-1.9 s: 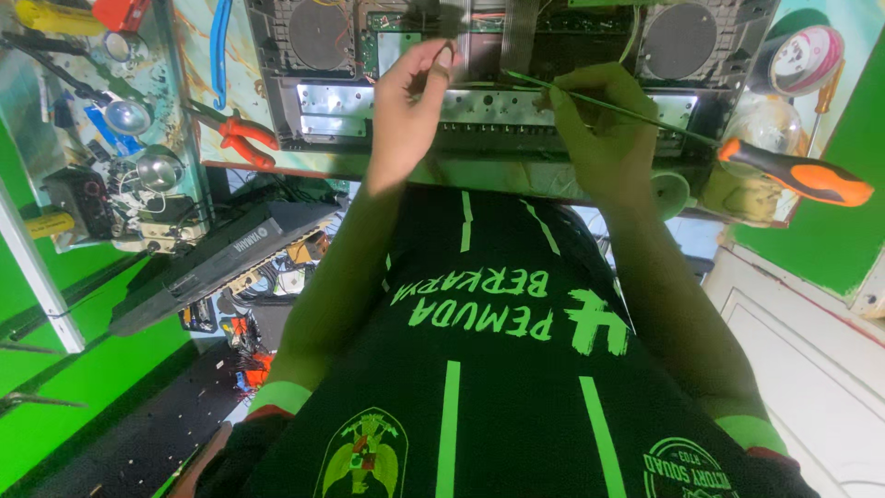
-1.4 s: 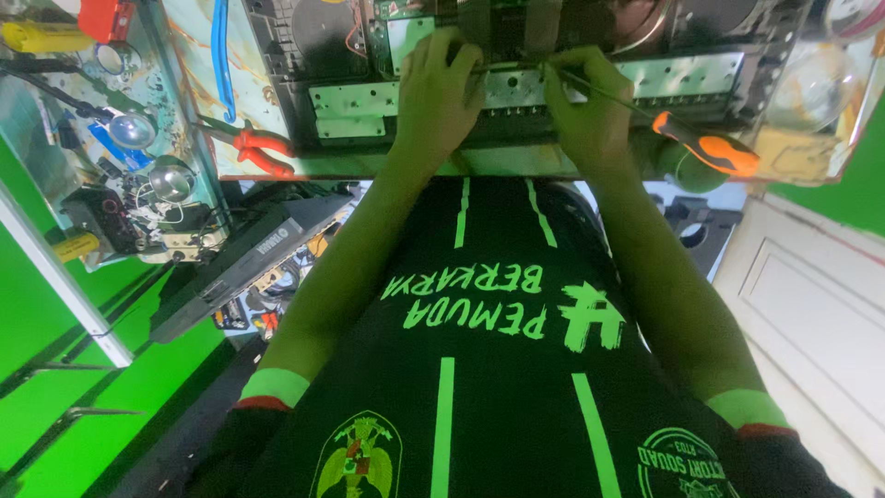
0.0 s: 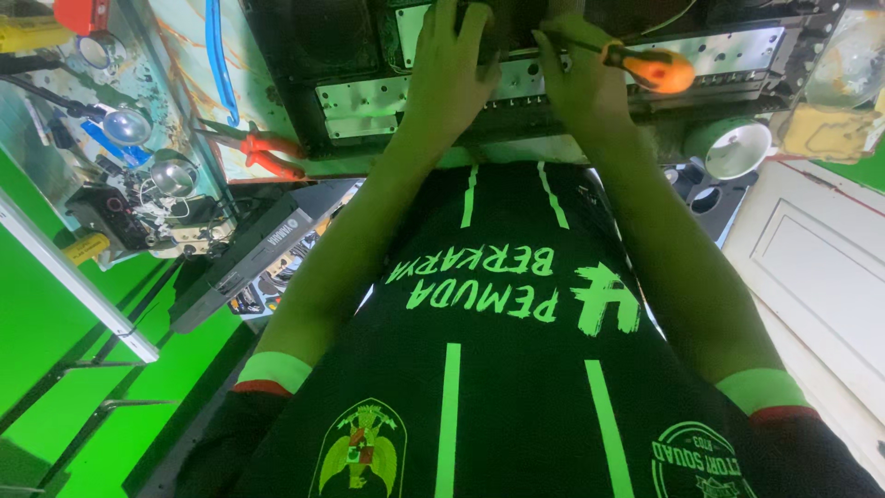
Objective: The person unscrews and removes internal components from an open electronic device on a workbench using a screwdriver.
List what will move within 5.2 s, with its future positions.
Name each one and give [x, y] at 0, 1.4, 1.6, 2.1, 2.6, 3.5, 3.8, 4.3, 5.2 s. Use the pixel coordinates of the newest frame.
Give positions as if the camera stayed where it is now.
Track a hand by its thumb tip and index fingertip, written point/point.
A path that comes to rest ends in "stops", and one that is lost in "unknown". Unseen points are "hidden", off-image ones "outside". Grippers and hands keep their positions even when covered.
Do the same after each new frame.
orange and black screwdriver: [619, 57] [587, 67] [587, 77] [581, 50] [592, 43] [589, 43] [582, 46] [579, 22] [578, 53]
left hand: [495, 55]/[486, 17] [578, 80]/[590, 31] [572, 86]/[605, 28] [568, 64]/[594, 15] [578, 56]/[605, 12] [566, 55]/[590, 8] [560, 64]/[593, 1] [572, 42]/outside [572, 59]/[584, 20]
right hand: [548, 47]/[548, 32] [527, 52]/[534, 16] [566, 44]/outside [591, 59]/[590, 16] [614, 61]/[605, 15] [597, 71]/[599, 6] [597, 66]/[598, 14] [586, 45]/[600, 14] [609, 83]/[589, 30]

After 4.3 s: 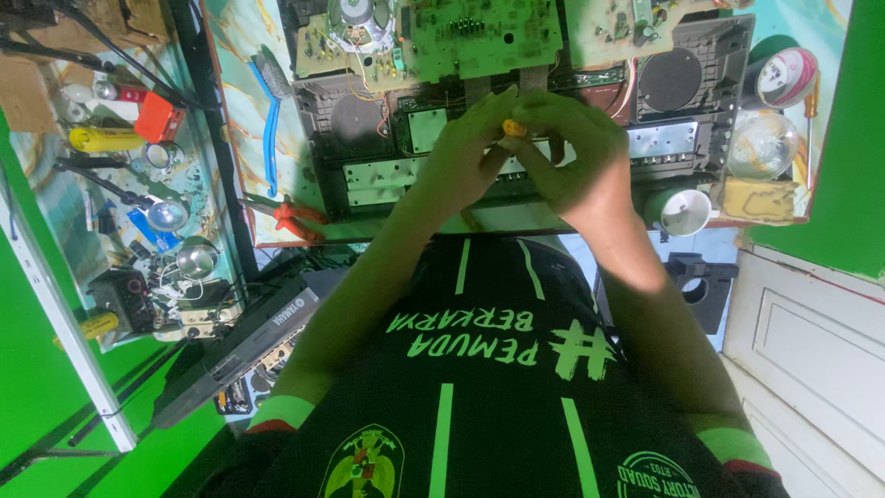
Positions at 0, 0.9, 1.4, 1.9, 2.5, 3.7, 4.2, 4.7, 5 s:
orange and black screwdriver: [513, 129] [514, 148] [506, 146] [509, 142] [528, 134] [564, 174] [524, 173] [519, 171] [516, 168]
left hand: [516, 144]/[519, 102] [515, 154]/[519, 128] [509, 151]/[518, 119] [511, 153]/[518, 115] [524, 149]/[532, 115] [560, 197]/[538, 205] [526, 186]/[517, 183] [506, 184]/[499, 171] [504, 182]/[497, 172]
right hand: [513, 140]/[519, 121] [536, 167]/[516, 132] [525, 154]/[511, 130] [527, 153]/[514, 129] [541, 153]/[537, 117] [639, 180]/[640, 173] [550, 195]/[544, 184] [522, 209]/[521, 207] [525, 212]/[522, 209]

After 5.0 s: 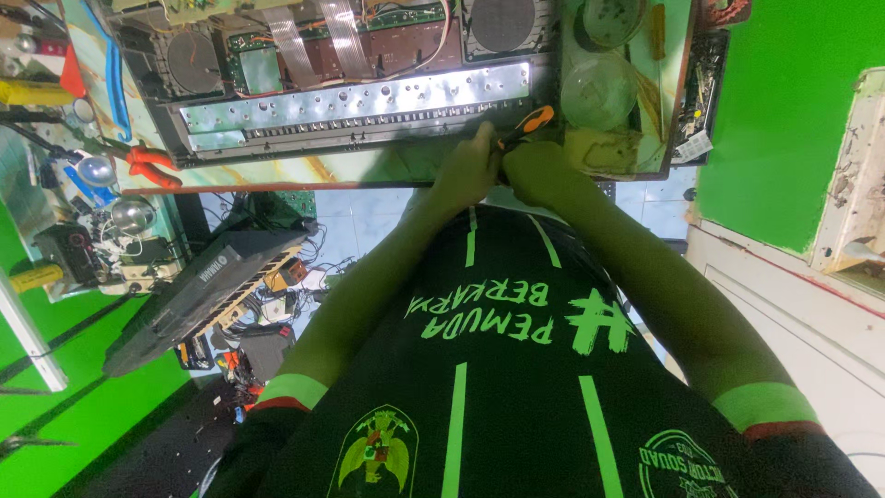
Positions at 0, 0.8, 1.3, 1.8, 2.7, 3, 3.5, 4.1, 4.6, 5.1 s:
orange and black screwdriver: [514, 134] [516, 130] [520, 124] [517, 139] [526, 177] [527, 161] [548, 156] [595, 209] [654, 249] [684, 267]
left hand: [501, 149]/[493, 138] [502, 144]/[497, 136] [503, 146]/[498, 137] [502, 150]/[494, 143] [512, 148]/[507, 161] [514, 152]/[527, 147] [530, 140]/[535, 134] [527, 135]/[518, 132] [528, 109]/[530, 99] [518, 105]/[533, 92]
right hand: [521, 182]/[517, 178] [518, 177]/[516, 168] [510, 173]/[511, 166] [506, 173]/[509, 170] [535, 173]/[532, 144] [541, 165]/[538, 141] [548, 176]/[554, 154] [547, 187]/[549, 182] [559, 190]/[566, 193] [581, 173]/[590, 163]

